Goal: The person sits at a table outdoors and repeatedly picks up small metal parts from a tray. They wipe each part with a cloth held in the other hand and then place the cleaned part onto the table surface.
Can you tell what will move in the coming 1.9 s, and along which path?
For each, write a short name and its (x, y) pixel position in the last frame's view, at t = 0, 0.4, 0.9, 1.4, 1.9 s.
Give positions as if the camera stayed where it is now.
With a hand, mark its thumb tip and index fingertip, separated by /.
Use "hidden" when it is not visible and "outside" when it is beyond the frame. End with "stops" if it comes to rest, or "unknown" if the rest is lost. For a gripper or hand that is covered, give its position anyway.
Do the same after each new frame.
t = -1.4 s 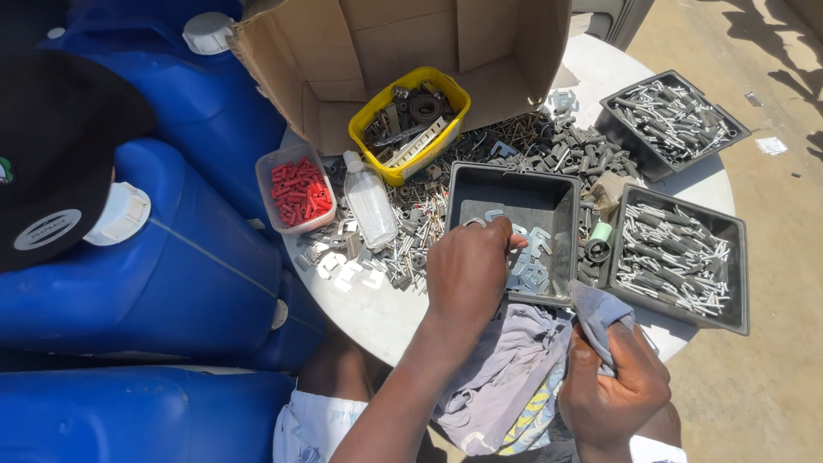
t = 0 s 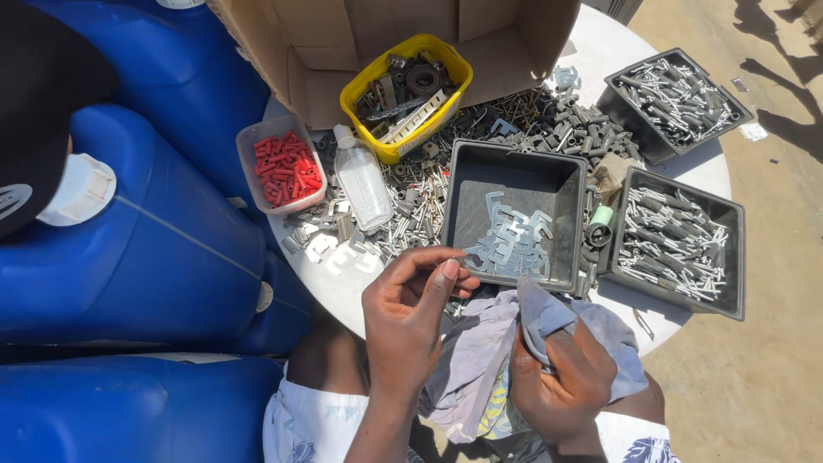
small flat metal bracket: (471, 261) (507, 266) (488, 270) (496, 272) (487, 267)
left hand: (453, 262)/(460, 258) (481, 285)/(512, 258) (463, 282)/(489, 260) (465, 281)/(496, 262) (461, 288)/(481, 260)
right hand: (528, 337)/(529, 297) (512, 310)/(505, 317) (499, 318)/(480, 293) (495, 330)/(484, 340) (503, 315)/(488, 318)

